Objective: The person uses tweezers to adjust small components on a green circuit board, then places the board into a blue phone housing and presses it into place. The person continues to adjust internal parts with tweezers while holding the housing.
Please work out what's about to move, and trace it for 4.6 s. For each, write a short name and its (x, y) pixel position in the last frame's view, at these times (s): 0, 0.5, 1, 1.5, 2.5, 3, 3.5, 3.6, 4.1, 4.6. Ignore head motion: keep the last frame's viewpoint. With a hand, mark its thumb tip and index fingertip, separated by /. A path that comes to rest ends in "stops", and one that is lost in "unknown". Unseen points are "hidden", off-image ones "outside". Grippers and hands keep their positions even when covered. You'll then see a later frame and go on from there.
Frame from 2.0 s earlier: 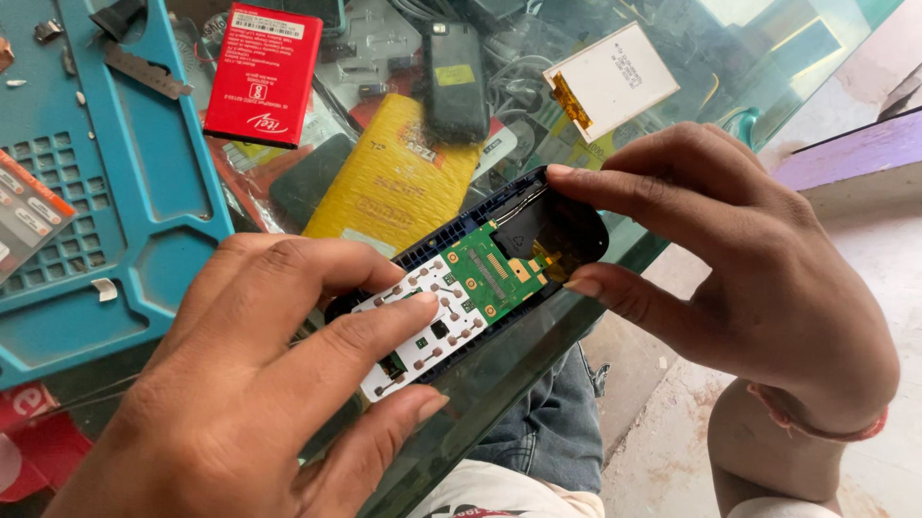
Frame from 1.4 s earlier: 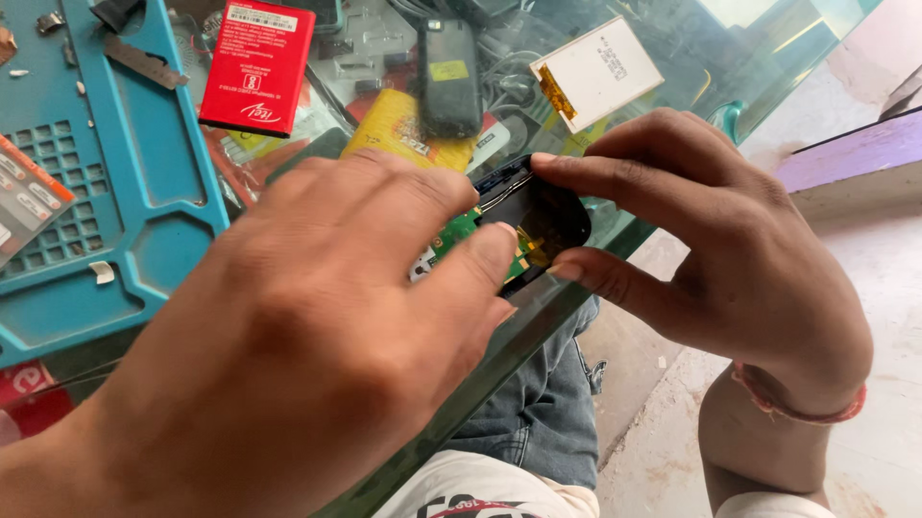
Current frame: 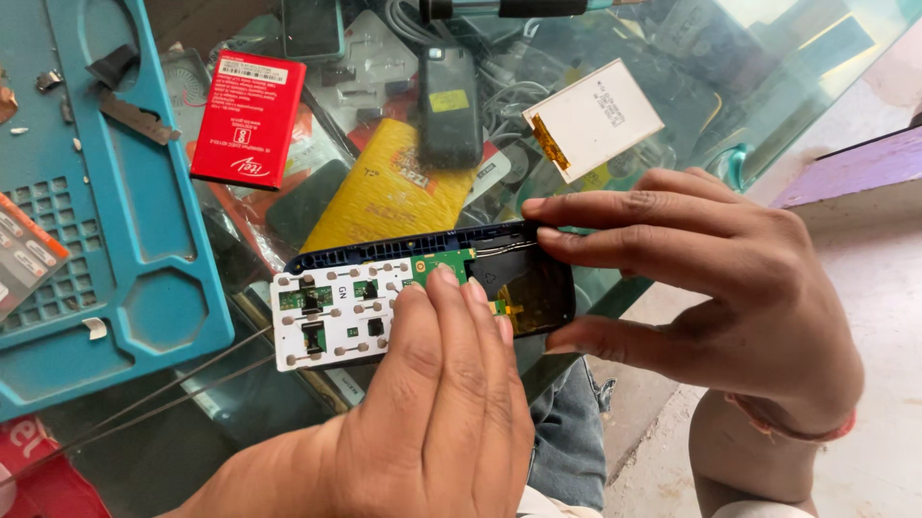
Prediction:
green circuit board with white keypad sheet: (382, 305) (382, 298) (386, 286) (389, 283) (380, 286) (386, 283) (381, 289) (382, 287) (387, 280) (382, 285)
left hand: (477, 348)/(473, 303) (477, 363)/(483, 302) (484, 348)/(487, 293) (484, 351)/(482, 293) (467, 344)/(479, 290) (487, 346)/(478, 292) (472, 352)/(485, 296) (472, 344)/(485, 293) (479, 342)/(488, 281) (455, 342)/(483, 285)
right hand: (555, 348)/(555, 240) (566, 338)/(559, 234) (566, 330)/(559, 229) (568, 331)/(563, 228) (562, 337)/(558, 228) (549, 330)/(558, 183) (549, 335)/(560, 192) (549, 336)/(560, 194) (552, 332)/(561, 193) (551, 335)/(558, 203)

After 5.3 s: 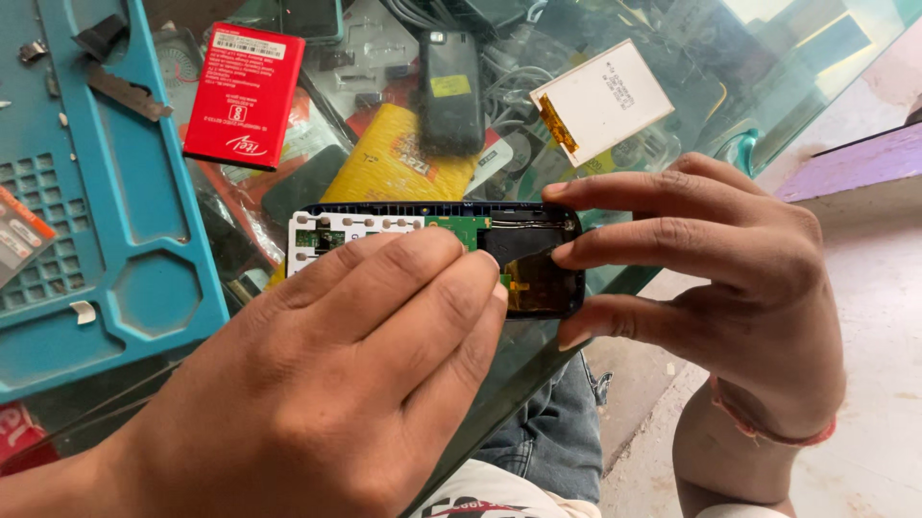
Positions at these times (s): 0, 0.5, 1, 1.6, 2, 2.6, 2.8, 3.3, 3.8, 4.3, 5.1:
green circuit board with white keypad sheet: (393, 262) (374, 264) (379, 266) (378, 260) (382, 262) (390, 246) (378, 248) (391, 319) (407, 372) (435, 373) (444, 376)
dark blue phone housing: (436, 263) (429, 263) (434, 263) (433, 251) (429, 255) (436, 250) (429, 244) (428, 290) (432, 328) (449, 322) (455, 324)
left hand: (457, 370)/(479, 283) (436, 371)/(477, 294) (436, 377)/(476, 289) (455, 362)/(495, 274) (457, 352)/(506, 274) (470, 329)/(500, 274) (459, 329)/(489, 247) (472, 349)/(402, 155) (456, 342)/(428, 242) (409, 246)/(440, 252) (406, 269)/(427, 245)
right hand: (557, 346)/(567, 248) (549, 342)/(560, 254) (546, 335)/(542, 288) (563, 313)/(589, 247) (563, 325)/(570, 270) (565, 325)/(560, 282) (567, 314)/(566, 273) (578, 285)/(621, 180) (540, 266)/(474, 224) (536, 244)/(477, 214) (535, 250)/(481, 216)

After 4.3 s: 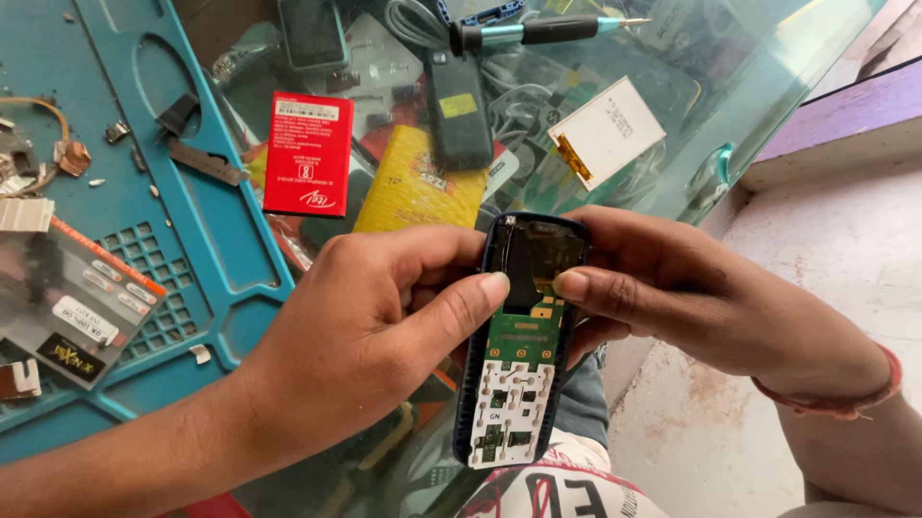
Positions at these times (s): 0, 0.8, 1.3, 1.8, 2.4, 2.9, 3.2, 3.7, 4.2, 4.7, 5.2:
green circuit board with white keypad sheet: (516, 381) (522, 382) (515, 394) (513, 402) (512, 427) (509, 432) (506, 440) (524, 389) (532, 383) (526, 391) (529, 382)
dark blue phone housing: (521, 341) (525, 341) (517, 356) (518, 361) (515, 390) (513, 393) (512, 402) (516, 346) (532, 334) (531, 345) (531, 334)
left hand: (496, 289)/(508, 286) (492, 305)/(499, 282) (491, 312)/(474, 312) (493, 318)/(477, 316) (497, 328)/(463, 350) (509, 332)/(474, 343) (507, 337)/(479, 349) (500, 292)/(492, 296) (494, 296)/(508, 290) (497, 314)/(490, 323) (499, 303)/(499, 297)
right hand: (586, 277)/(525, 249) (583, 281)/(527, 249) (573, 293)/(524, 262) (580, 284)/(526, 271) (568, 306)/(521, 301) (564, 322)/(526, 315) (566, 321)/(530, 321) (571, 306)/(516, 276) (577, 297)/(525, 262) (576, 301)/(527, 268) (580, 294)/(523, 261)

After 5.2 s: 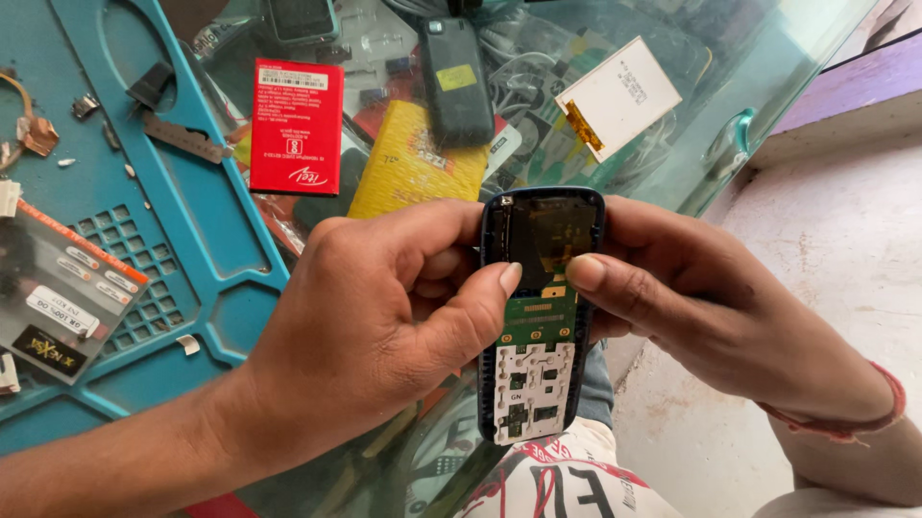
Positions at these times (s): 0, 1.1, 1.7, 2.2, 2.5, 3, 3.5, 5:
green circuit board with white keypad sheet: (536, 364) (532, 337) (526, 308) (509, 311) (506, 316) (509, 289) (515, 275) (496, 250)
dark blue phone housing: (539, 312) (537, 283) (534, 250) (527, 258) (525, 260) (538, 231) (544, 232) (530, 245)
left hand: (505, 278)/(504, 272) (510, 279)/(518, 208) (509, 264)/(463, 290) (510, 277)/(516, 242) (503, 285)/(514, 246) (504, 268)/(495, 199) (504, 362)/(494, 188) (396, 320)/(410, 260)
right hand: (594, 269)/(529, 234) (583, 271)/(523, 232) (571, 239)/(533, 226) (571, 279)/(531, 219) (568, 267)/(528, 225) (581, 243)/(545, 192) (581, 286)/(638, 137) (563, 296)/(549, 271)

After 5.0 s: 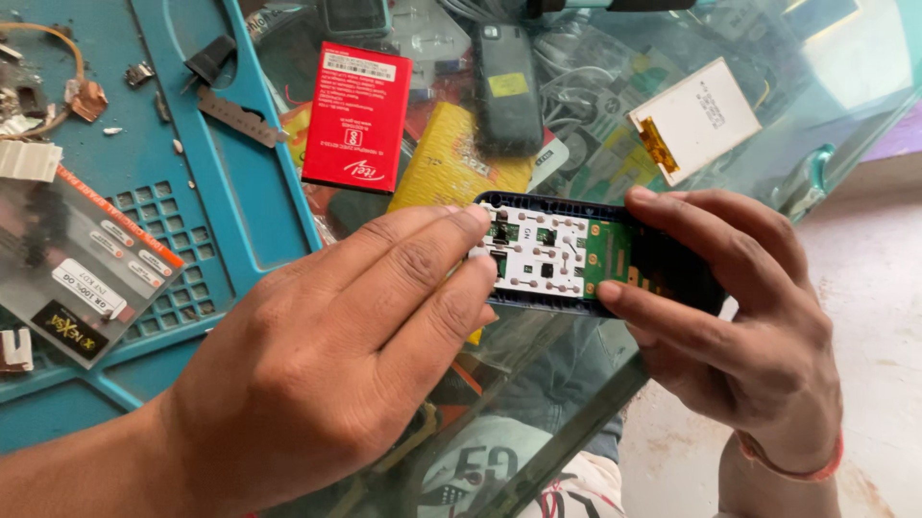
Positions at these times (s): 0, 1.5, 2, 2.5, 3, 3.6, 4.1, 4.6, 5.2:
green circuit board with white keypad sheet: (555, 256) (551, 255) (542, 267) (535, 263) (541, 267) (544, 268) (552, 259) (550, 254) (542, 265)
dark blue phone housing: (595, 255) (594, 257) (578, 269) (572, 265) (581, 269) (582, 271) (592, 262) (588, 258) (580, 266)
left hand: (442, 324)/(466, 261) (496, 355)/(532, 287) (488, 335)/(537, 261) (490, 340)/(524, 213) (512, 342)/(477, 197) (508, 330)/(468, 221) (494, 354)/(572, 257) (498, 338)/(564, 258) (494, 361)/(562, 265)
right hand: (616, 311)/(607, 284) (625, 319)/(607, 274) (622, 322)/(627, 237) (617, 313)/(624, 236) (623, 315)/(655, 234) (623, 316)/(649, 239) (636, 310)/(720, 236) (635, 308)/(649, 220) (619, 320)/(645, 219)

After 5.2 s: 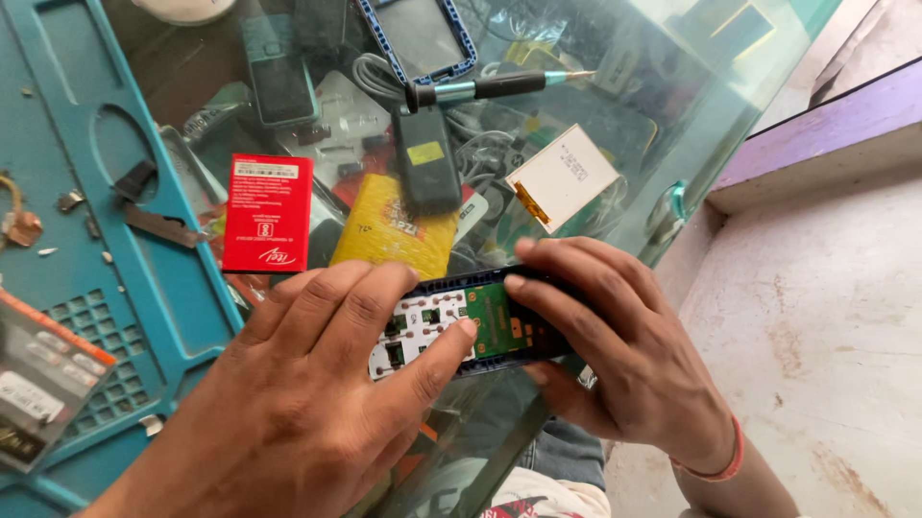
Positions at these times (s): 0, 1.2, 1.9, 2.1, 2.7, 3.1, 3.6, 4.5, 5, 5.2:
green circuit board with white keypad sheet: (445, 327) (448, 351) (459, 357) (438, 365) (436, 368) (435, 370) (434, 373) (409, 352) stops
dark blue phone housing: (478, 322) (471, 333) (478, 333) (470, 342) (510, 356) (511, 355) (447, 343) (436, 331) stops
left hand: (415, 421)/(456, 326) (480, 328)/(478, 304) (483, 341)/(484, 313) (492, 372)/(479, 344) (504, 412)/(503, 377) (503, 394)/(492, 377) (445, 336)/(459, 253) (442, 457)/(439, 340) (416, 415)/(448, 332) (425, 415)/(451, 335)
right hand: (526, 362)/(524, 274) (520, 323)/(502, 287) (521, 332)/(514, 302) (524, 351)/(520, 315) (507, 404)/(481, 310) (506, 383)/(486, 304) (528, 339)/(548, 236) (719, 435)/(778, 392) unknown

